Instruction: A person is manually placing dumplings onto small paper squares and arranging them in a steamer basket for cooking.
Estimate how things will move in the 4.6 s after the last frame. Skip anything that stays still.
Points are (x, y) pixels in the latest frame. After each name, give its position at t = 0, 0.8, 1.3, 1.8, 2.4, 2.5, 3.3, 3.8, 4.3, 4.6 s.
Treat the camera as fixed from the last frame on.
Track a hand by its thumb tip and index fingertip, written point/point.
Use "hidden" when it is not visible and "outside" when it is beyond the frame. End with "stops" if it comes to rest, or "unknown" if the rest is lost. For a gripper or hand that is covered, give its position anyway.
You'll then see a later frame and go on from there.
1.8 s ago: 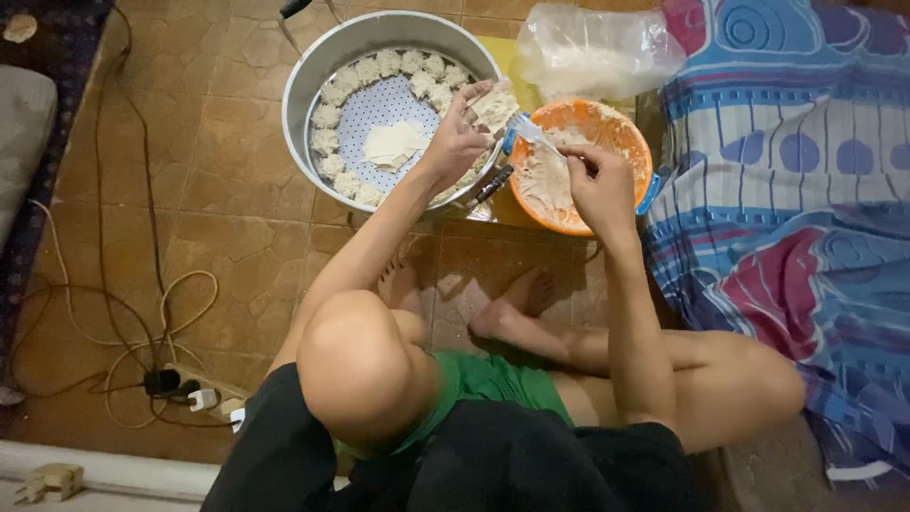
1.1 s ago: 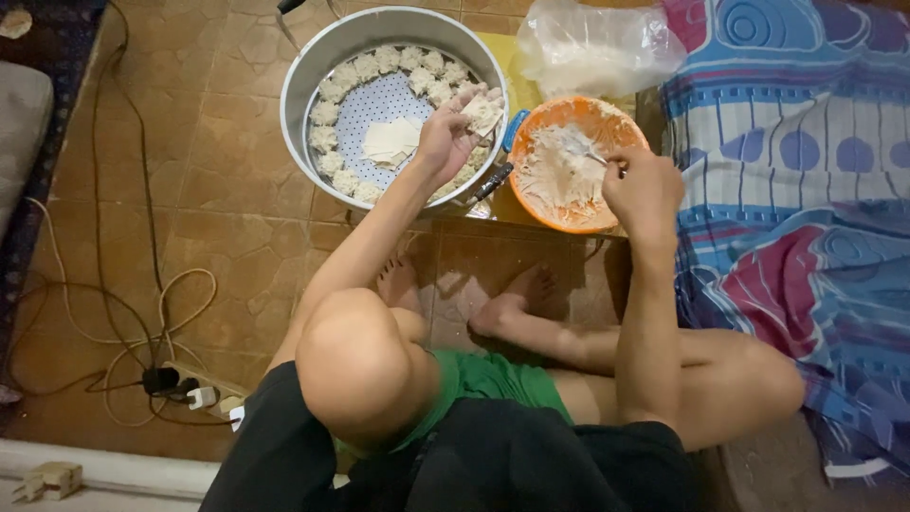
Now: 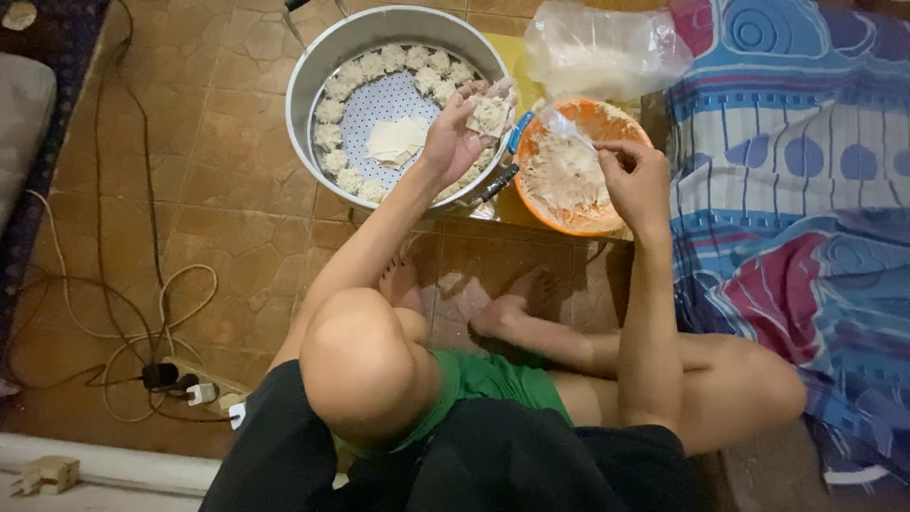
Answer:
metal fork: (580, 137) (540, 130) (533, 129) (553, 142) (558, 138) (558, 138) (572, 163) (568, 158) (558, 129) (532, 128)
left hand: (474, 103)/(485, 82) (472, 106)/(484, 70) (473, 107)/(485, 69) (470, 110)/(470, 62) (490, 134)/(488, 67) (489, 126)/(499, 82) (471, 111)/(495, 88) (479, 119)/(496, 87) (474, 107)/(486, 86) (469, 112)/(486, 81)
right hand: (605, 156)/(599, 147) (572, 163)/(559, 144) (568, 161)/(553, 144) (592, 168)/(577, 152) (589, 161)/(578, 148) (590, 162)/(578, 149) (588, 177)/(587, 168) (588, 171)/(584, 166) (593, 159)/(580, 139) (566, 158)/(552, 142)

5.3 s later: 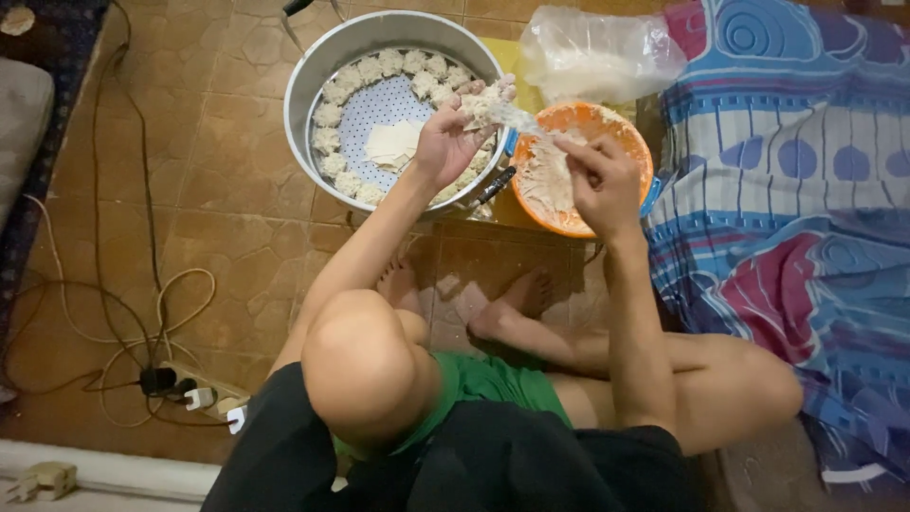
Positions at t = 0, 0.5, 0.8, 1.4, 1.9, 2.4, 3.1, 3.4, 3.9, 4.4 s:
metal fork: (537, 129) (558, 131) (538, 149) (538, 149) (553, 146) (600, 157) (574, 157) (575, 156) (582, 146) (529, 126)
left hand: (467, 118)/(478, 83) (466, 116)/(467, 63) (469, 117)/(470, 61) (474, 117)/(476, 62) (495, 141)/(499, 87) (476, 131)/(475, 88) (478, 119)/(484, 83) (480, 121)/(481, 86) (473, 110)/(478, 82) (466, 107)/(476, 73)
right hand: (571, 161)/(557, 143) (592, 161)/(582, 142) (566, 170)/(556, 156) (567, 170)/(557, 159) (582, 167)/(571, 155) (622, 174)/(619, 160) (589, 172)/(588, 163) (595, 169)/(591, 163) (602, 164)/(601, 154) (559, 159)/(546, 139)

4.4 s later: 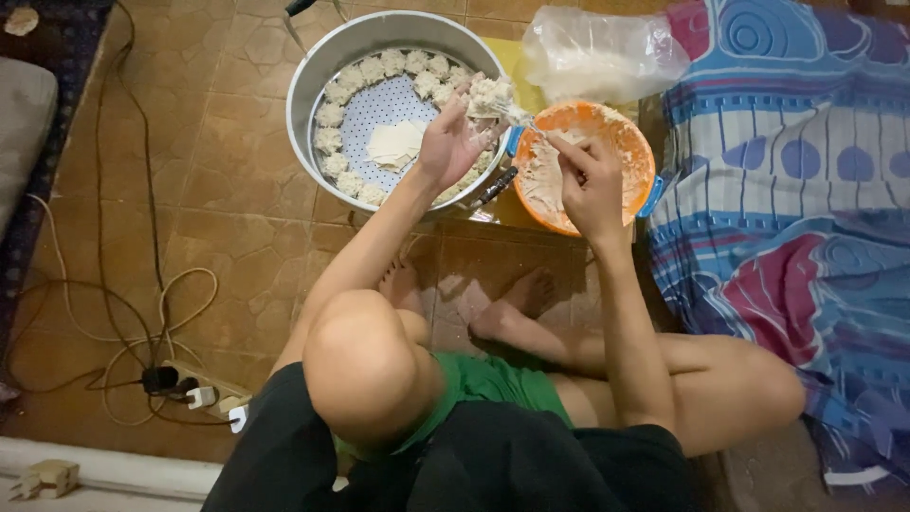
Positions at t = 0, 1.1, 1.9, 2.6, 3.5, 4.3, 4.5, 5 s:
metal fork: (530, 125) (537, 125) (545, 129) (563, 125) (538, 146) (537, 148) (532, 148) (543, 142)
right hand: (561, 158)/(548, 139) (573, 160)/(558, 139) (582, 160)/(568, 140) (598, 160)/(586, 136) (569, 166)/(553, 154) (569, 169)/(555, 159) (562, 169)/(549, 157) (573, 166)/(560, 153)

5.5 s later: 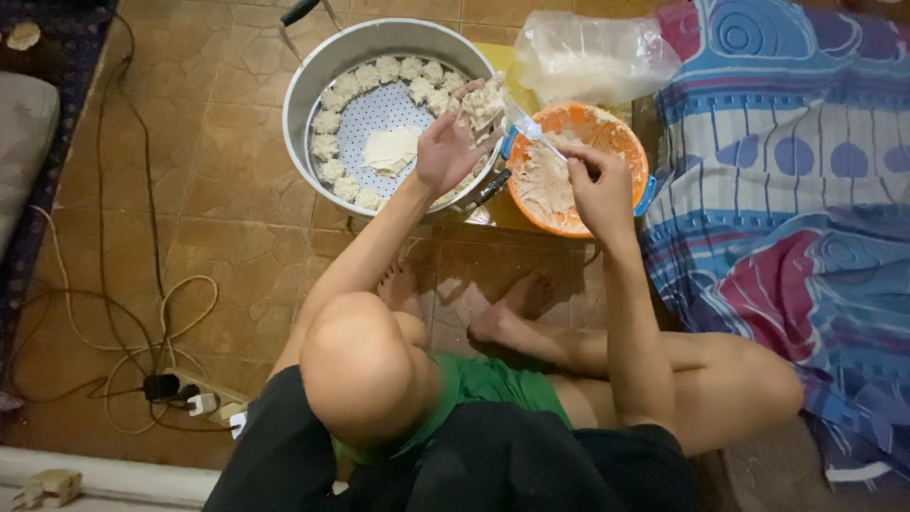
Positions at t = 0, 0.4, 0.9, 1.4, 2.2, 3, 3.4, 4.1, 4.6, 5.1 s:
metal fork: (545, 141) (531, 152) (538, 148) (534, 152) (552, 171) (558, 178) (563, 173) (515, 136) (520, 142) (524, 132)
left hand: (458, 112)/(479, 82) (461, 114)/(479, 85) (462, 106)/(488, 82) (458, 103)/(465, 83) (458, 105)/(469, 77) (461, 109)/(468, 80) (461, 109)/(475, 83) (453, 103)/(469, 77) (472, 128)/(468, 79) (468, 126)/(464, 75)
right hand: (574, 165)/(558, 153) (560, 172)/(545, 160) (565, 167)/(552, 155) (569, 172)/(553, 162) (571, 190)/(567, 177) (581, 191)/(576, 182) (585, 182)/(575, 177) (547, 164)/(534, 150) (555, 170)/(539, 153) (559, 163)/(543, 145)

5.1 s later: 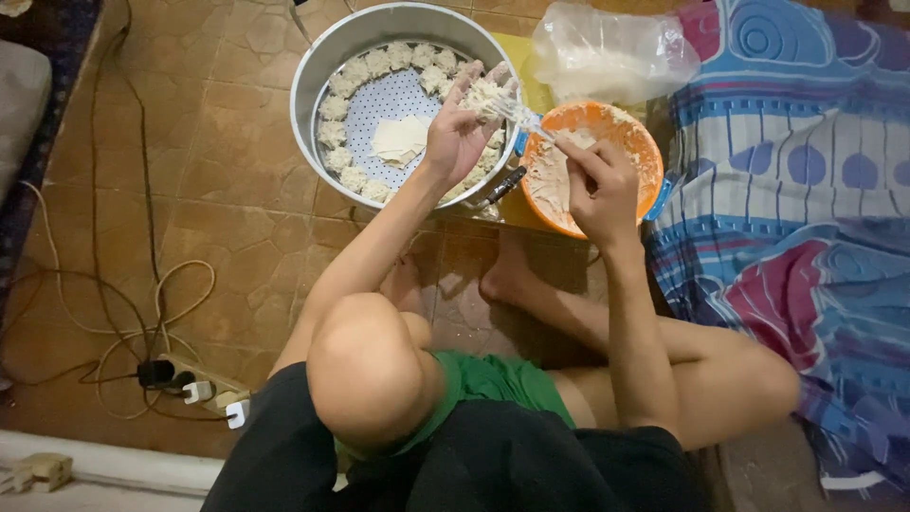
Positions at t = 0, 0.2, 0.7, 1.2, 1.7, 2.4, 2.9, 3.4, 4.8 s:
metal fork: (537, 128) (531, 135) (554, 135) (601, 162) (565, 160) (577, 158) (580, 152) (551, 122) (582, 112)
dumpling with wrapper and filling: (486, 98) (488, 100) (489, 101) (487, 103) (518, 86) (512, 91) (509, 97) (513, 99) (524, 100)
left hand: (478, 119)/(475, 65) (475, 121)/(479, 64) (475, 123)/(485, 65) (485, 128)/(485, 68) (512, 91)/(529, 52) (496, 97)/(519, 52) (496, 86)/(521, 56) (503, 83)/(524, 60) (507, 103)/(524, 64)
right hand: (571, 162)/(557, 142) (574, 168)/(556, 151) (593, 163)/(572, 145) (626, 180)/(620, 166) (588, 176)/(584, 169) (592, 177)/(592, 165) (606, 165)/(597, 159) (582, 156)/(569, 137) (618, 145)/(606, 126)

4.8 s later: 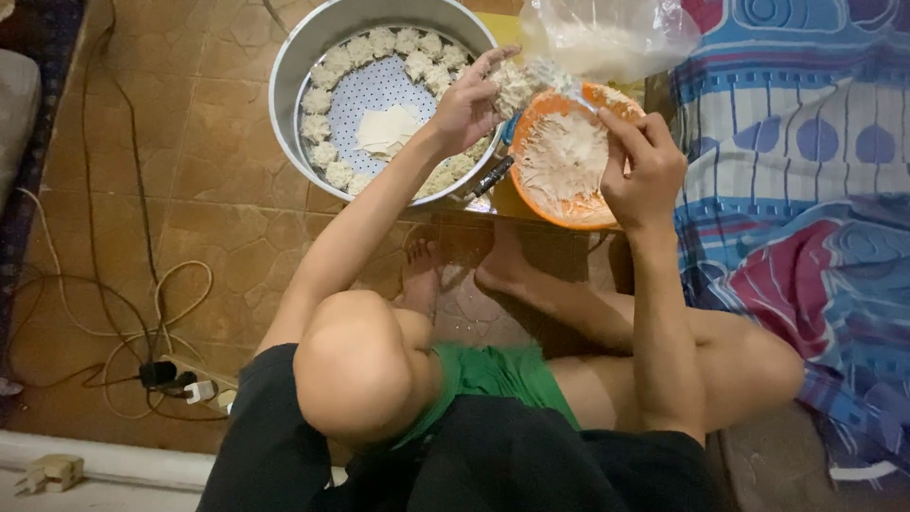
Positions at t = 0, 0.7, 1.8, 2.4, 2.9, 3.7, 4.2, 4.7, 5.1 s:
metal fork: (577, 98) (570, 112) (586, 146) (601, 122) (547, 119) (558, 108) (562, 116) (558, 110) (555, 117)
left hand: (500, 91)/(517, 49) (503, 91)/(523, 55) (494, 87)/(516, 58) (494, 72)/(520, 56) (507, 94)/(521, 58) (497, 79)/(517, 51) (500, 87)/(515, 50) stops
right hand: (616, 132)/(602, 113) (612, 138)/(592, 118) (608, 157)/(604, 150) (627, 144)/(623, 132) (580, 149)/(565, 131) (597, 140)/(582, 121) (602, 148)/(585, 126) (597, 147)/(583, 121) (588, 144)/(575, 127)

